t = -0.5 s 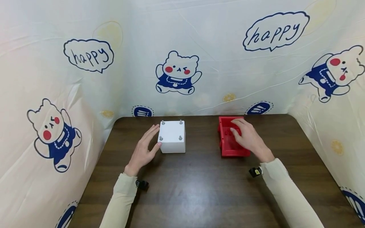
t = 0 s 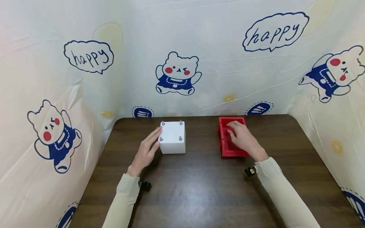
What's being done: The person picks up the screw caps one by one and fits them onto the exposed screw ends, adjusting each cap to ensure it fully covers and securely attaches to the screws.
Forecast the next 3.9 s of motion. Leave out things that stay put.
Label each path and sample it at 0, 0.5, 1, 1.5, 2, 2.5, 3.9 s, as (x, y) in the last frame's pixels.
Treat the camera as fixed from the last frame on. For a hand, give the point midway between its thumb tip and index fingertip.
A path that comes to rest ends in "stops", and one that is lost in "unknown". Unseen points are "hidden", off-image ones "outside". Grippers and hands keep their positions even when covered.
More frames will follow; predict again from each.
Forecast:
right hand: (222, 130) (220, 131) (221, 132) (219, 135) (220, 134) (220, 130) (213, 128)

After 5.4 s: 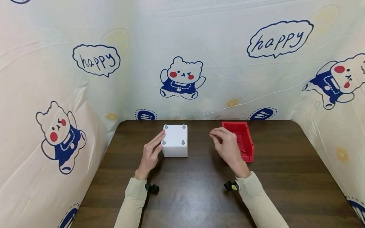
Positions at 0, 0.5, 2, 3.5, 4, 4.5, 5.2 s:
small red screw cap: (210, 135) (206, 135) (194, 135) (185, 137) stops
right hand: (204, 136) (200, 135) (188, 135) (179, 138) (178, 139) stops

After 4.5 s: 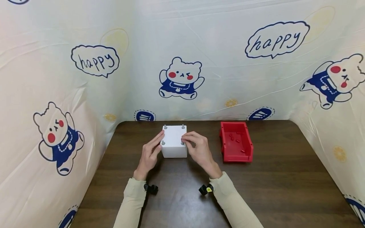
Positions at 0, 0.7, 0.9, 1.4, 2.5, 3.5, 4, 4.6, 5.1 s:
right hand: (177, 141) (177, 141) (177, 142) (176, 142) (179, 141) (191, 134) (195, 133) (199, 131) (204, 129)

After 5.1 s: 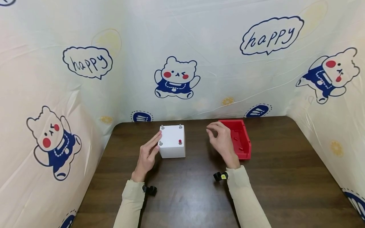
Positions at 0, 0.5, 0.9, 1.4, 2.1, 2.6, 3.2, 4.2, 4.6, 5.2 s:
right hand: (201, 129) (206, 127) (209, 127) (212, 126) (216, 127) (219, 129) (223, 133) (224, 135) (223, 133) (224, 131)

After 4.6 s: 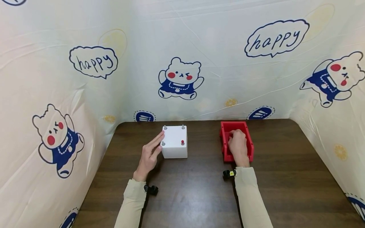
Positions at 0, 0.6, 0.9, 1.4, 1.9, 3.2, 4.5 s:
small red screw cap: (230, 135) (232, 134) (232, 132) (229, 129) (226, 128) (216, 125) (206, 124)
right hand: (225, 135) (226, 132) (227, 131) (224, 128) (221, 126) (210, 124) (200, 124)

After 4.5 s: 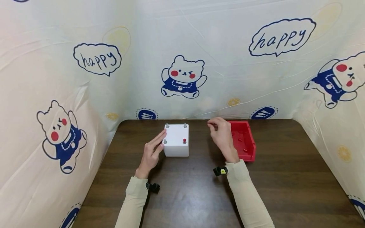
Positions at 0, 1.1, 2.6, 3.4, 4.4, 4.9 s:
small red screw cap: (208, 124) (200, 122) (190, 120) (186, 122) stops
right hand: (202, 123) (194, 120) (184, 119) (180, 122) stops

